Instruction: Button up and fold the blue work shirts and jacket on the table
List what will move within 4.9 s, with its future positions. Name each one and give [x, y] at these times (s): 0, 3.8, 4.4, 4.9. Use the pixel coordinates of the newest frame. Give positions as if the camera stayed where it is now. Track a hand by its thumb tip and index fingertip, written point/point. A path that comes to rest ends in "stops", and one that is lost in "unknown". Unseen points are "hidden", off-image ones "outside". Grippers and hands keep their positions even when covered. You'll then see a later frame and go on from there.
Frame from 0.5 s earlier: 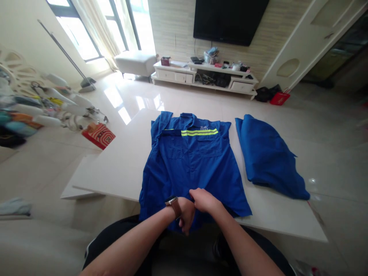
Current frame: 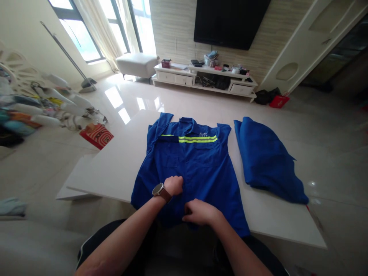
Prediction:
left hand: [180, 189]/[181, 188] [169, 144]/[173, 138] [187, 175]/[189, 176] [192, 180]/[193, 181]
right hand: [185, 219]/[187, 216] [200, 181]/[196, 181] [186, 194]/[184, 192] [186, 194]/[186, 186]

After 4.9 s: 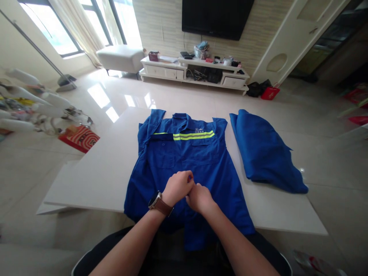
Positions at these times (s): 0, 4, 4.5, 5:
left hand: [191, 181]/[193, 181] [199, 182]/[202, 184] unknown

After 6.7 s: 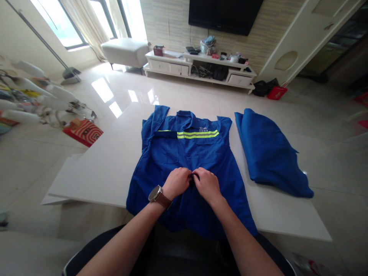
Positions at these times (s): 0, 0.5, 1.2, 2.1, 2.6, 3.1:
blue work shirt with yellow reflective stripe: [189, 166] [189, 167] [188, 171] [182, 171] stops
left hand: [188, 177]/[191, 180] [190, 183]/[190, 186] [186, 185]/[183, 184] [180, 176]/[180, 175] [181, 175]/[182, 174] [183, 176]/[184, 177]
right hand: [194, 174]/[192, 175] [195, 174]/[192, 174] [196, 196]/[192, 198] [200, 183]/[194, 182] [184, 185]/[190, 177] [192, 175]/[189, 179]

